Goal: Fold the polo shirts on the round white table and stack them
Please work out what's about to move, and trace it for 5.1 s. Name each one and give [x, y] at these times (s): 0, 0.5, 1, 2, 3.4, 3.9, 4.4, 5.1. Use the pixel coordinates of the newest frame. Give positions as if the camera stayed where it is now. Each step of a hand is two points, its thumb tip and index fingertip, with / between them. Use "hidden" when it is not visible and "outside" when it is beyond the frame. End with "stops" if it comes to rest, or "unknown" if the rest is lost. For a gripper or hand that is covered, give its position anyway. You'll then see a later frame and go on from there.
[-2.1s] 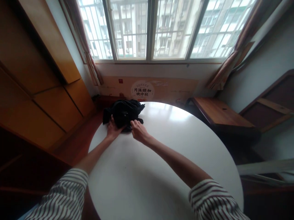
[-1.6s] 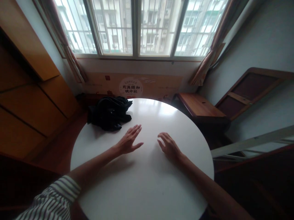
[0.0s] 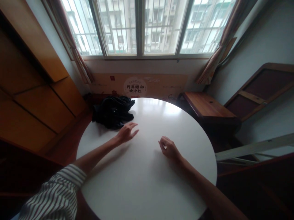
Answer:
black polo shirt: [118, 111] [129, 118] [145, 127] [147, 146] [159, 141] [158, 155] [157, 146] [158, 135]
right hand: [158, 143]/[161, 147] [158, 143]/[167, 148] [176, 131]/[166, 126] [165, 140]/[169, 134] [168, 152]/[167, 146] [176, 154]/[174, 155] unknown

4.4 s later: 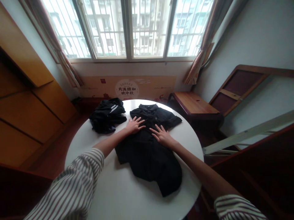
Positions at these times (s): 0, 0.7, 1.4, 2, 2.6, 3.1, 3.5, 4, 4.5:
black polo shirt: [150, 145] [150, 134] [150, 150] [149, 133] [150, 131] [150, 135] [148, 147] [149, 151] [145, 145]
left hand: [145, 128]/[146, 122] [128, 155]/[132, 148] [144, 135]/[142, 132] unknown

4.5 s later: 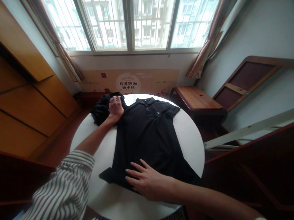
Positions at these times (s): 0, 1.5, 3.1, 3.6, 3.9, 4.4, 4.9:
left hand: [122, 104]/[123, 99] [142, 117]/[142, 115] [88, 187]/[96, 186] [140, 132]/[141, 132] [151, 124]/[149, 117] [151, 125]/[149, 117] [132, 109]/[130, 104]
right hand: [135, 186]/[126, 181] [183, 161]/[186, 156] [203, 188]/[196, 183] [177, 121]/[181, 119] unknown

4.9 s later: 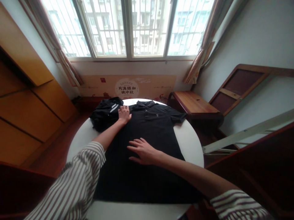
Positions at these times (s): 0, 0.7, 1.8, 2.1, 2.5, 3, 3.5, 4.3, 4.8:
left hand: [131, 114]/[129, 109] [111, 106]/[108, 105] [139, 110]/[136, 106] [137, 109]/[131, 105] [142, 114]/[140, 110] [145, 119]/[143, 113] [136, 170]/[142, 155] [108, 184]/[119, 182] [97, 186]/[104, 190]

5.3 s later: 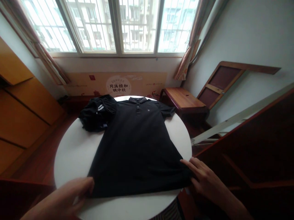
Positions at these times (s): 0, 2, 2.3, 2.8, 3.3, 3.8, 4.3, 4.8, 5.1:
left hand: [85, 195]/[87, 197] [152, 140]/[153, 131] [152, 140]/[152, 131] [152, 140]/[153, 131] [118, 109]/[113, 105] [120, 107]/[122, 100] [124, 104]/[120, 105] [119, 100]/[118, 101] [130, 119]/[132, 119]

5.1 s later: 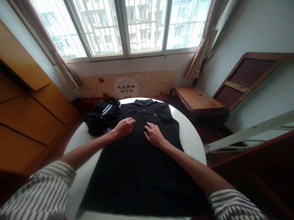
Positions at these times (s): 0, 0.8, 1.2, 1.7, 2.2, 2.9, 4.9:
black polo shirt: [142, 152] [144, 147] [144, 149] [144, 153] [144, 156] [140, 156] [132, 150]
left hand: [133, 123]/[136, 124] [104, 197]/[120, 191] [92, 201]/[106, 195] [83, 214]/[99, 209] [85, 216]/[96, 217] [185, 205]/[180, 161] [131, 183]/[139, 184]
right hand: [144, 132]/[144, 126] [168, 210]/[157, 196] [206, 208]/[189, 202] [224, 211]/[202, 204] [222, 208]/[211, 207] [187, 176]/[180, 174] unknown

